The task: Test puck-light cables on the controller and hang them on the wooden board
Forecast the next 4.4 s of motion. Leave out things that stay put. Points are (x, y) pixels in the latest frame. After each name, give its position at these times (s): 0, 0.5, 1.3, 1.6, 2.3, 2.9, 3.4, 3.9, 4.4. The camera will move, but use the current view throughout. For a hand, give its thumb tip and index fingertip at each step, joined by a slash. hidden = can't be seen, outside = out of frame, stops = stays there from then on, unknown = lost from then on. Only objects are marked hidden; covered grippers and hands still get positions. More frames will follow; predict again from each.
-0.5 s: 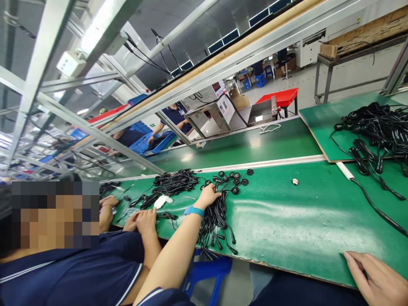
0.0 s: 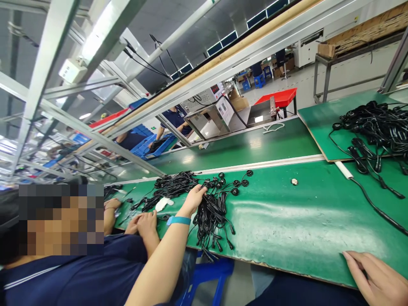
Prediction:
bunch of black puck-light cables: (210, 207) (208, 224) (285, 241) (318, 233) (315, 230) (316, 228) (314, 228) (315, 225) (313, 219)
left hand: (210, 187)/(205, 191) (221, 185)/(220, 189) (271, 218)/(270, 219) (289, 243)/(292, 241) (266, 204)/(262, 191) (264, 201)/(259, 193) (272, 191)/(269, 182) (269, 193)/(265, 188) (265, 202)/(257, 195)

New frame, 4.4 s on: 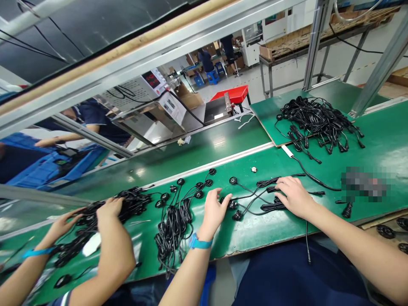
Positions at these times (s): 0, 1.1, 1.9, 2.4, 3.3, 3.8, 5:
left hand: (230, 195)/(222, 191) (235, 228)/(233, 229) (235, 217)/(230, 216) (232, 202)/(228, 196) (234, 193)/(229, 183) (228, 194)/(226, 185) (233, 210)/(231, 208)
right hand: (278, 193)/(277, 193) (289, 198)/(287, 193) (285, 188)/(282, 182) (286, 201)/(285, 197) (277, 203)/(276, 196) (282, 186)/(276, 182) (276, 190)/(280, 190)

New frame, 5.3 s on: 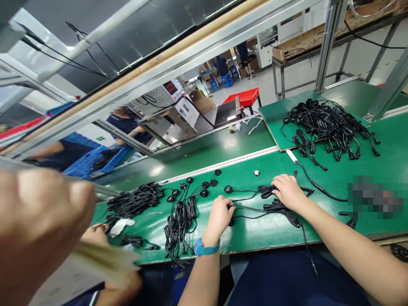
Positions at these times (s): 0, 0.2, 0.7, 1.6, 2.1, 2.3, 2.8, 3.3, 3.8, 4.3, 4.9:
bunch of black puck-light cables: (268, 200) (266, 201) (262, 201) (260, 205) (260, 204) (260, 204) (260, 205) (261, 205) (266, 206) (270, 204) (271, 204)
left hand: (233, 206)/(233, 209) (235, 207)/(233, 211) (238, 210)/(235, 209) (233, 209)/(229, 213) (234, 209)/(229, 211) (233, 209)/(228, 211) (234, 209)/(229, 210) (234, 207)/(227, 211) (230, 205)/(223, 214) (230, 207)/(225, 206) (227, 208)/(224, 206)
right hand: (275, 190)/(272, 187) (275, 193)/(272, 192) (276, 198)/(274, 199) (276, 200)/(271, 200) (273, 199)/(272, 201) (272, 200)/(272, 202) (271, 200)/(272, 202) (271, 201)/(272, 202) (271, 198)/(272, 198) (272, 191)/(274, 194) (279, 173)/(284, 177)

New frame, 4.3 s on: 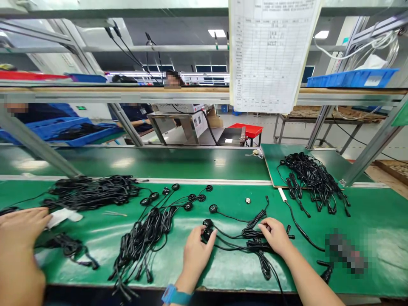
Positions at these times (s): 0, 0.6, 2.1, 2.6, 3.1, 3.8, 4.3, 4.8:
long white strip: (282, 194) (282, 194) (274, 187) (265, 168) (267, 170) stops
left hand: (215, 231)/(207, 229) (212, 231)/(206, 229) (277, 174)/(274, 180) (276, 175)/(274, 180) (277, 178)/(275, 184) (262, 173)/(255, 178) (202, 245)/(196, 239) (203, 247)/(201, 247)
right hand: (260, 225)/(260, 228) (270, 208)/(272, 213) unknown

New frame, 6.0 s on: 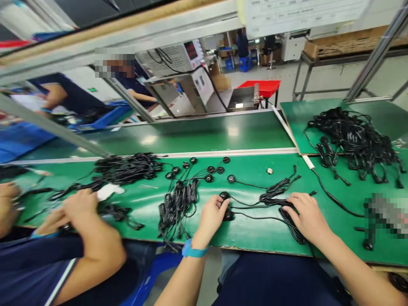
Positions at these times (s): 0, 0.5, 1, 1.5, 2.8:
bunch of black puck-light cables: (273, 201) (274, 204) (277, 202) (275, 202) (290, 203)
left hand: (230, 199)/(224, 204) (230, 199)/(225, 204) (257, 209)/(256, 204) (329, 230)/(322, 227) (340, 227)/(338, 228)
right hand: (288, 208)/(289, 205) (301, 224)/(296, 226) unknown

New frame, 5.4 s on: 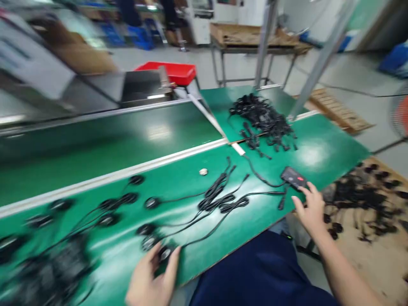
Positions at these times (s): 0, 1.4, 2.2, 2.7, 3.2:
left hand: (178, 251)/(159, 245) (176, 250)/(160, 244) (176, 250)/(160, 244) (177, 251)/(158, 244) (177, 236)/(168, 227)

